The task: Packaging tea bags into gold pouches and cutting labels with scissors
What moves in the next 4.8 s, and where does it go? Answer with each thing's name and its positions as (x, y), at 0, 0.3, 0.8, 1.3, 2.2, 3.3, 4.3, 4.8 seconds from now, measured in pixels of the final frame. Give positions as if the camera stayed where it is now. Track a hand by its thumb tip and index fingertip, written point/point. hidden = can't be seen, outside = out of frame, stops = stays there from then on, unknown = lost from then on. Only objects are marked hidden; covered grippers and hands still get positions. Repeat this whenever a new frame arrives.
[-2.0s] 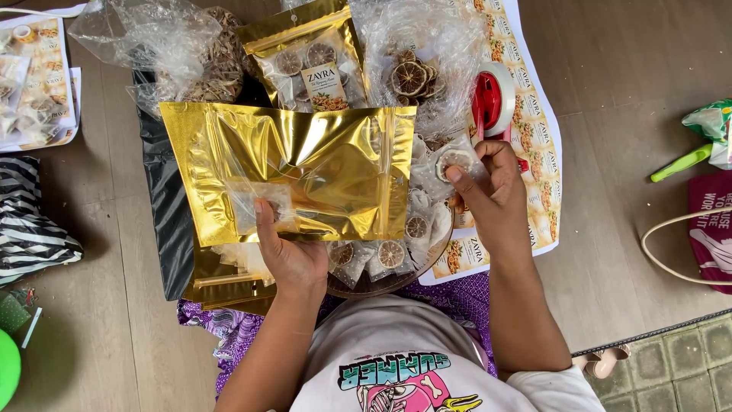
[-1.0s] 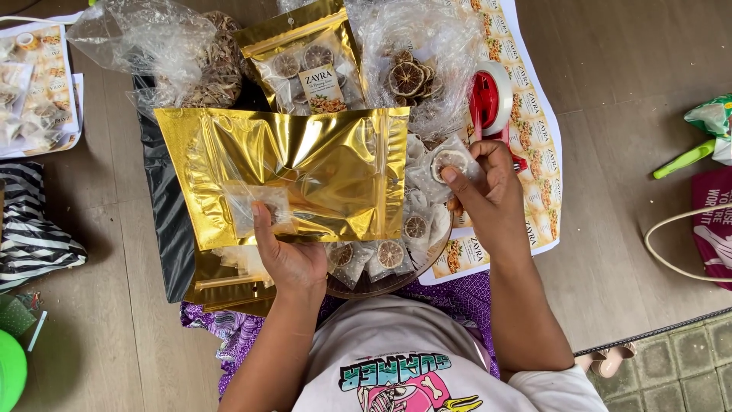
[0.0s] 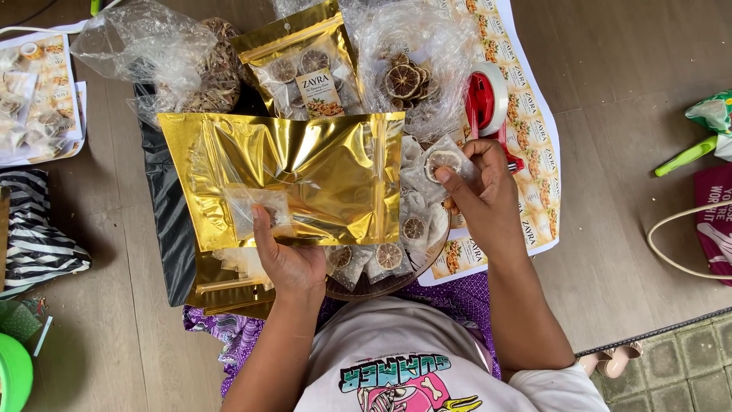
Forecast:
gold zip pouch with clear front: (287, 180) (288, 179) (280, 181) (276, 192) (283, 185) (292, 183) (312, 177) (333, 176)
tea bag with dried citrus slice: (441, 167) (435, 169) (416, 197) (399, 224) (409, 220) (426, 178) (386, 194) (356, 203)
left hand: (253, 213)/(267, 192) (253, 213)/(266, 192) (248, 220)/(264, 194) (261, 226)/(269, 207) (254, 216)/(265, 195) (258, 214)/(271, 192) (277, 211)/(288, 195) (305, 202)/(318, 191)
right hand: (443, 168)/(463, 160) (436, 169)/(453, 155) (394, 194)/(405, 169) (391, 180)/(394, 181) (403, 232)/(398, 206) (411, 173)/(428, 155) (422, 197)/(404, 191) (416, 217)/(370, 188)

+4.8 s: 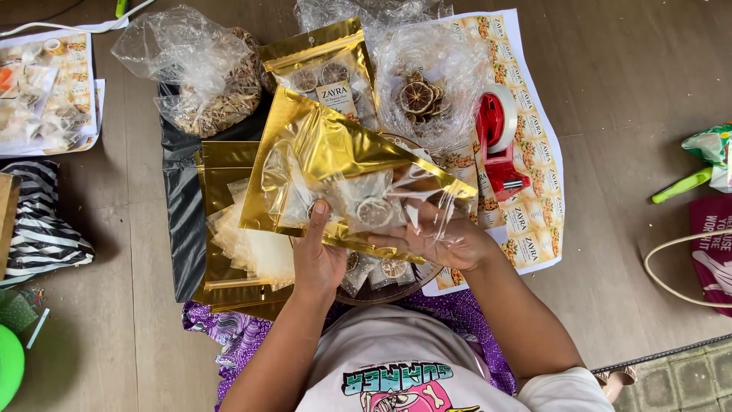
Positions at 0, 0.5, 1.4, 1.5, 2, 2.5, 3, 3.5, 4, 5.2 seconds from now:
gold zip pouch with clear front: (349, 181) (354, 186) (368, 192) (368, 191) (370, 193) (365, 189) (315, 163) (305, 165) (308, 170) (314, 171)
tea bag with dried citrus slice: (371, 206) (376, 186) (367, 168) (366, 165) (364, 158) (346, 153) (280, 135) (271, 138) (272, 142) (280, 143)
tea bag with dried citrus slice: (422, 238) (422, 238) (422, 238) (422, 238) (422, 238) (422, 238) (422, 238) (426, 229) (441, 193) (423, 196)
left hand: (319, 205)/(331, 195) (330, 205)/(341, 202) (345, 201)/(348, 195) (346, 202)/(348, 195) (345, 206)/(343, 189) (330, 200)/(341, 197) (276, 194)/(303, 193) (270, 201)/(288, 186) (270, 203)/(286, 184) (276, 204)/(292, 185)
right hand: (428, 222)/(384, 193) (426, 219)/(393, 174) (416, 233)/(380, 191) (406, 238)/(390, 201) (406, 233)/(379, 181) (409, 224)/(367, 174) (450, 191)/(426, 171) (424, 237)/(416, 215) (447, 186)/(447, 167) (431, 187)/(451, 160)

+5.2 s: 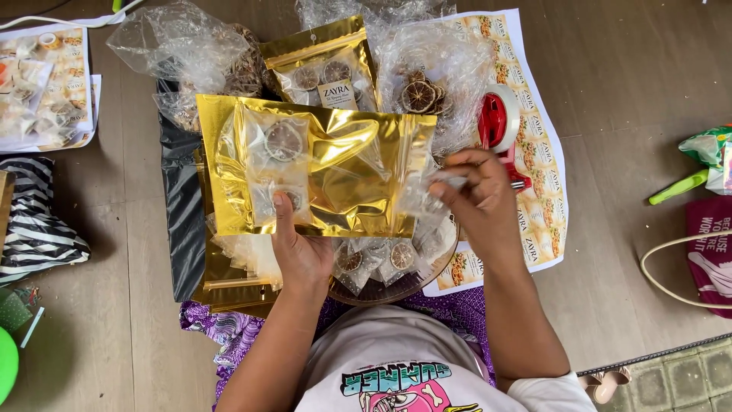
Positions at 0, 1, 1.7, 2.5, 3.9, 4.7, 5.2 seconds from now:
gold zip pouch with clear front: (315, 169) (328, 162) (344, 164) (348, 166) (387, 198) (390, 204) (389, 206)
tea bag with dried citrus slice: (281, 141) (310, 139) (326, 141) (324, 154) (349, 188) stops
tea bag with dried citrus slice: (426, 195) (357, 197) (355, 202) (345, 201) (382, 223) (383, 224) (375, 230)
left hand: (276, 201)/(293, 183) (291, 196)/(317, 188) (305, 198)/(325, 186) (304, 199)/(326, 185) (347, 222)/(325, 189) (345, 217)/(327, 208) (350, 216)/(333, 190)
right hand: (433, 186)/(453, 159) (435, 206)/(402, 181) (429, 204)/(391, 189) (417, 212)/(370, 202) (451, 198)/(409, 216) (448, 209)/(407, 218) (440, 228)/(399, 225)

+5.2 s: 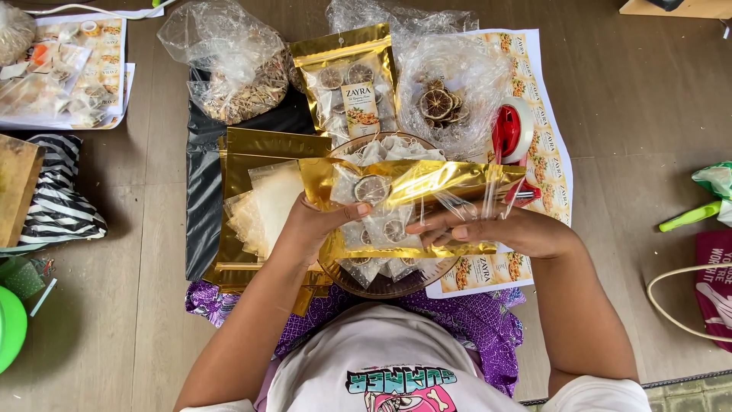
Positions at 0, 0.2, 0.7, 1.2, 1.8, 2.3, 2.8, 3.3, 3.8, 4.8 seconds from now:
gold zip pouch with clear front: (408, 207) (408, 208) (408, 203) (411, 201) (410, 196) (400, 180) (407, 194) (414, 200) (390, 197) (374, 164)
tea bag with dried citrus slice: (371, 189) (372, 186) (376, 185) (378, 176) (376, 171) (358, 161) (365, 185) (364, 204) (342, 202) (325, 190)
tea bag with dried citrus slice: (393, 229) (395, 228) (397, 225) (397, 224) (402, 225) (397, 207) (419, 219) (421, 222) (398, 217) (381, 191)
tea bag with dried citrus slice: (406, 260) (406, 260) (406, 260) (406, 260) (406, 260) (406, 260) hidden hidden hidden (466, 201)
left hand: (369, 213)/(354, 188) (376, 203)/(358, 175) (370, 203)/(348, 190) (362, 197)/(351, 189) (358, 189)/(351, 188) (344, 182)/(337, 167) (269, 166)/(344, 180) (365, 239)/(348, 212) (347, 228)/(335, 216) (340, 213)/(332, 200)
right hand: (459, 231)/(417, 227) (459, 228)/(416, 226) (464, 223)/(422, 221) (464, 219)/(421, 220) (461, 210)/(415, 216) (474, 191)/(431, 185) (496, 168)/(453, 200) (468, 164)/(440, 189) (476, 134)/(455, 115) (473, 217)/(463, 186)

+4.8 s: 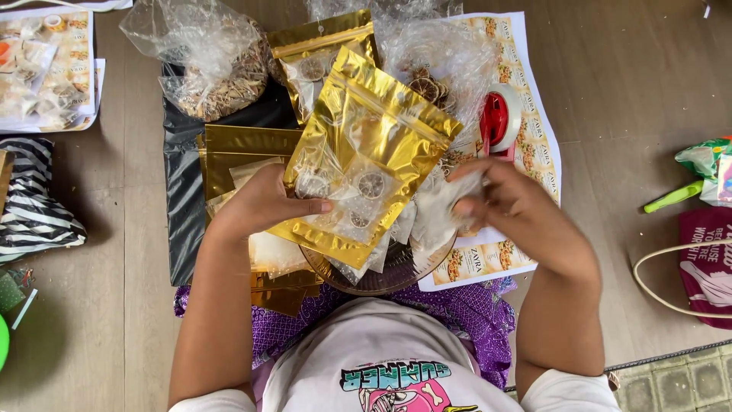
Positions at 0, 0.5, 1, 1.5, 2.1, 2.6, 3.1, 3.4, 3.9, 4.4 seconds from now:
gold zip pouch with clear front: (361, 158) (375, 179) (382, 178) (379, 185) stops
tea bag with dried citrus slice: (312, 187) (326, 191) (331, 190) (338, 196) hidden hidden hidden hidden hidden hidden
tea bag with dried citrus slice: (371, 185) (383, 198) (390, 200) (395, 204) (397, 207) (397, 210) (392, 209) (391, 201) (391, 204) (391, 211)
tea bag with dried citrus slice: (455, 192) (451, 98) (408, 160) (390, 176) (374, 190) (376, 196) (365, 189) (362, 183) (365, 184) (360, 188)
left hand: (329, 210)/(320, 197) (335, 217)/(325, 195) (335, 211)/(329, 206) (342, 217)/(331, 211) (350, 222)/(348, 201) (347, 223)/(347, 197) (352, 221)/(347, 196) (351, 210)/(340, 198) (358, 208)/(345, 196) (352, 215)/(345, 196)
right hand: (463, 208)/(452, 177) (462, 99)/(450, 78) (443, 100)/(424, 113) (423, 161)/(402, 148) (418, 170)/(387, 150) (421, 182)/(399, 179) (418, 185)/(388, 179) (420, 170)/(402, 151) (417, 176)/(410, 182) (402, 188)/(387, 192)

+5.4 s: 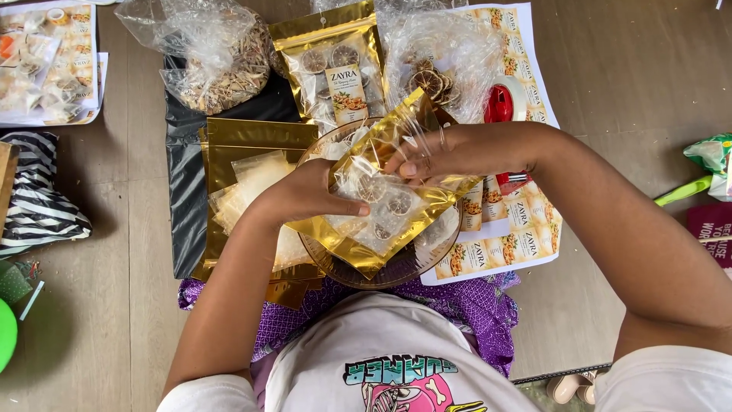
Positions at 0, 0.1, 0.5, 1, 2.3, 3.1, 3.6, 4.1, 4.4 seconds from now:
gold zip pouch with clear front: (384, 185) (385, 183) (385, 185) (383, 183) (383, 183) (387, 162) (363, 148) (313, 122) (290, 130)
tea bag with dried citrus slice: hidden hidden hidden hidden hidden (351, 169) (324, 165) (287, 143) (269, 148)
tea bag with dried citrus slice: (399, 204) (400, 206) (400, 210) (398, 208) (392, 206) (390, 199) (369, 193) (337, 155) (319, 158)
left hand: (361, 216)/(350, 194) (361, 213)/(352, 192) (361, 212)/(351, 193) (361, 211)/(352, 193) (362, 212)/(354, 190) (354, 202)/(348, 176) (339, 201)/(333, 178) (306, 176)/(297, 156) (287, 181)/(278, 158)
right hand: (407, 171)/(392, 169) (408, 172)/(395, 175) (422, 191)/(413, 187) (417, 192)/(416, 189) (422, 185)/(401, 185) (452, 95)/(439, 75) (395, 209)/(397, 179) (384, 234)/(386, 185) (405, 216)/(409, 178)

